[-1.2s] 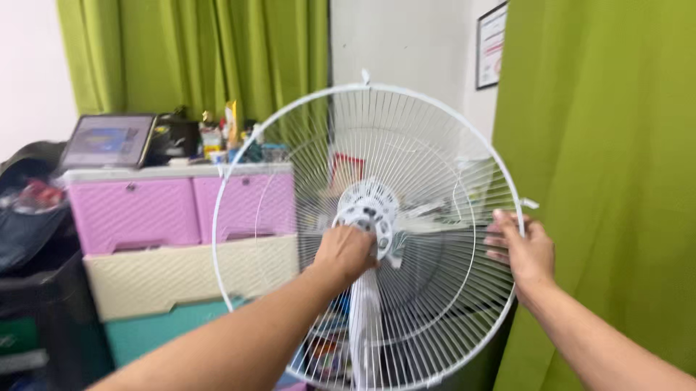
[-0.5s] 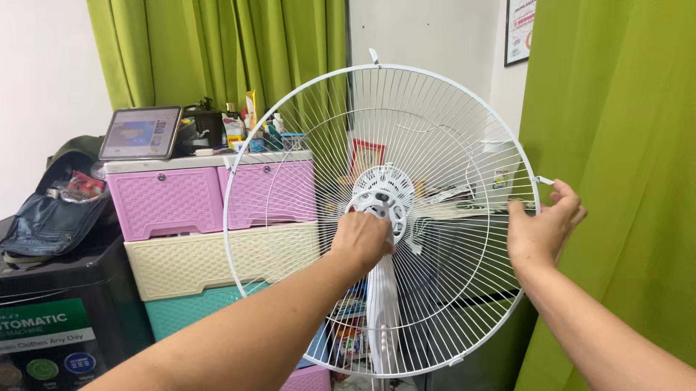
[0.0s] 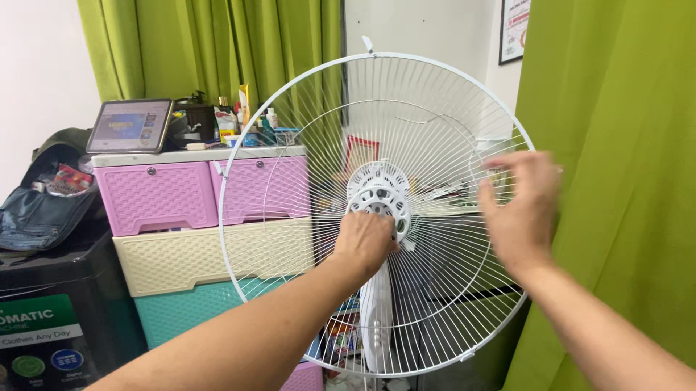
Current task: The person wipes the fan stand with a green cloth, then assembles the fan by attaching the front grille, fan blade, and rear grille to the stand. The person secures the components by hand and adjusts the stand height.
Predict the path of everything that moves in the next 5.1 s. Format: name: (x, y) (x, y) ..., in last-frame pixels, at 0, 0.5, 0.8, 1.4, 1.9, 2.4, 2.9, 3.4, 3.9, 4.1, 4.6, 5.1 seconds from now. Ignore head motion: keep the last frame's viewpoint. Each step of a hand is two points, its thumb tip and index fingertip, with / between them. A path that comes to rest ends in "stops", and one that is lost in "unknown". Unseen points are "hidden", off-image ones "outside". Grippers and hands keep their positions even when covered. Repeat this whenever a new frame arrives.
white wire rear fan grille: (380, 213) (386, 198) (386, 194) (385, 200) (391, 200) (394, 200) (392, 198) (394, 195) (395, 196) (398, 197) (398, 197) (398, 189)
left hand: (399, 250)/(383, 239) (403, 236)/(388, 225) (395, 231)/(384, 218) (384, 238)/(378, 223) (377, 223)/(380, 217) (374, 222)/(382, 217) (376, 232)/(381, 219) (377, 223)/(382, 220) (369, 223)/(381, 213) (372, 227)/(384, 214) (375, 224)/(390, 214) (378, 216)/(384, 208)
right hand: (486, 186)/(495, 169) (408, 207)/(411, 190) (401, 204)/(404, 194) (395, 199)/(403, 169) (400, 201)/(405, 176) (400, 205)/(407, 177) (400, 206)/(409, 179) (406, 206)/(417, 180) (407, 207)/(421, 181) (408, 208)/(421, 181) (407, 207)/(415, 178) (403, 198)/(398, 171)

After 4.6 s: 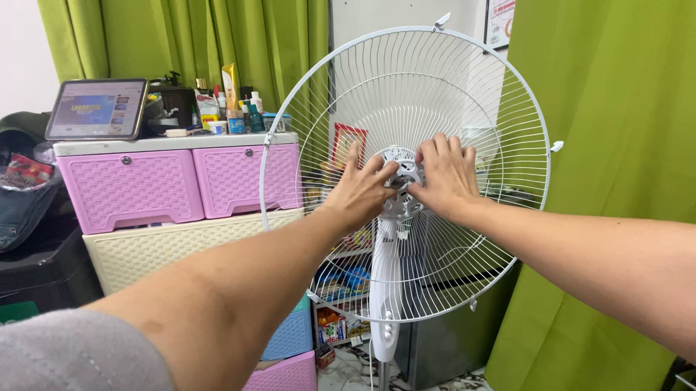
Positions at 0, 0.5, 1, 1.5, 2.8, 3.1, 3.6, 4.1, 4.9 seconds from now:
white wire rear fan grille: (403, 178) (404, 170) (399, 173) (404, 175) (395, 176) (390, 176) (386, 176) (398, 175) (403, 177)
left hand: (380, 206)/(395, 197) (383, 199)/(388, 191) (392, 205)/(393, 198) (401, 205)/(394, 199) (397, 208)/(395, 207) (396, 207)/(395, 207) (396, 206)/(393, 204) (388, 189)/(381, 177) (397, 186)/(386, 169)
right hand: (412, 189)/(421, 159) (409, 179)/(406, 151) (406, 177)/(410, 159) (406, 179)/(416, 168) (462, 232)/(474, 211) (489, 226)/(498, 209) (531, 186)/(514, 194) (536, 169)/(523, 182) (539, 164)/(526, 178)

